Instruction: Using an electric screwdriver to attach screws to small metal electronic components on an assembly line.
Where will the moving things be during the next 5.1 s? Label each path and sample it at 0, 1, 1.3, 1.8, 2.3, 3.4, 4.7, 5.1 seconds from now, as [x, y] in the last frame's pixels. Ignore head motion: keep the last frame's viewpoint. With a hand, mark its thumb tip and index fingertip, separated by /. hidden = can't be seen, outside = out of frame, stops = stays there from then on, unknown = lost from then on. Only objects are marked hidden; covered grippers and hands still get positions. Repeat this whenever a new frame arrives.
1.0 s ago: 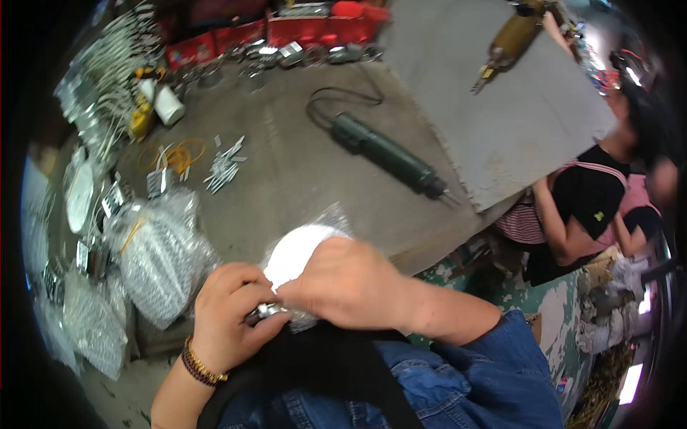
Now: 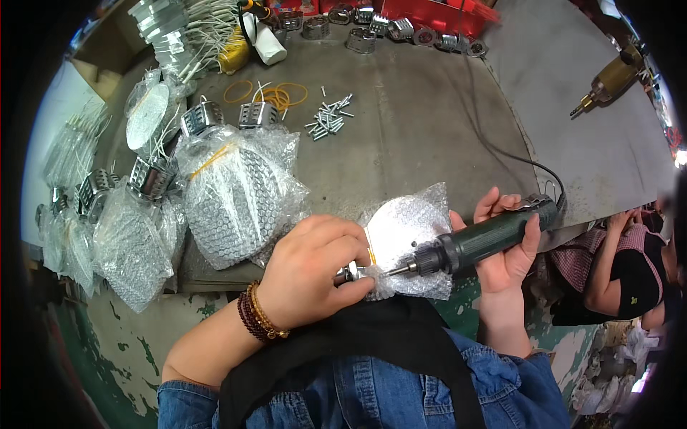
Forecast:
dark green electric screwdriver: [480, 240] [466, 240] [463, 241] [510, 234] [473, 247] [461, 245] [456, 246] [464, 249]
left hand: [361, 278]/[360, 263] [355, 280]/[356, 261] [360, 279]/[359, 256] [358, 286]/[365, 261] [359, 283]/[361, 261] [358, 281]/[353, 263] [365, 270]/[361, 245] [363, 271]/[355, 241]
right hand: [540, 224]/[521, 201] [522, 225]/[513, 203] [518, 228]/[511, 208] [571, 242]/[568, 206] [532, 241]/[528, 207] [519, 234]/[512, 209] [510, 244]/[506, 212] [522, 261]/[527, 217]

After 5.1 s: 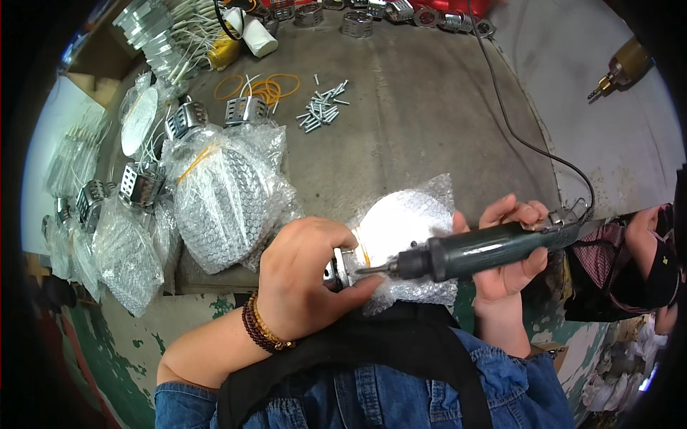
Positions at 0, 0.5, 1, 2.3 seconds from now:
dark green electric screwdriver: [476, 251] [468, 234] [465, 232] [564, 260]
left hand: [364, 273]/[352, 243] [365, 279]/[353, 239] [364, 278]/[354, 237] [322, 273]/[324, 252]
right hand: [539, 266]/[546, 216] [531, 235]/[533, 200] [529, 231]/[528, 198] [630, 268]/[632, 216]

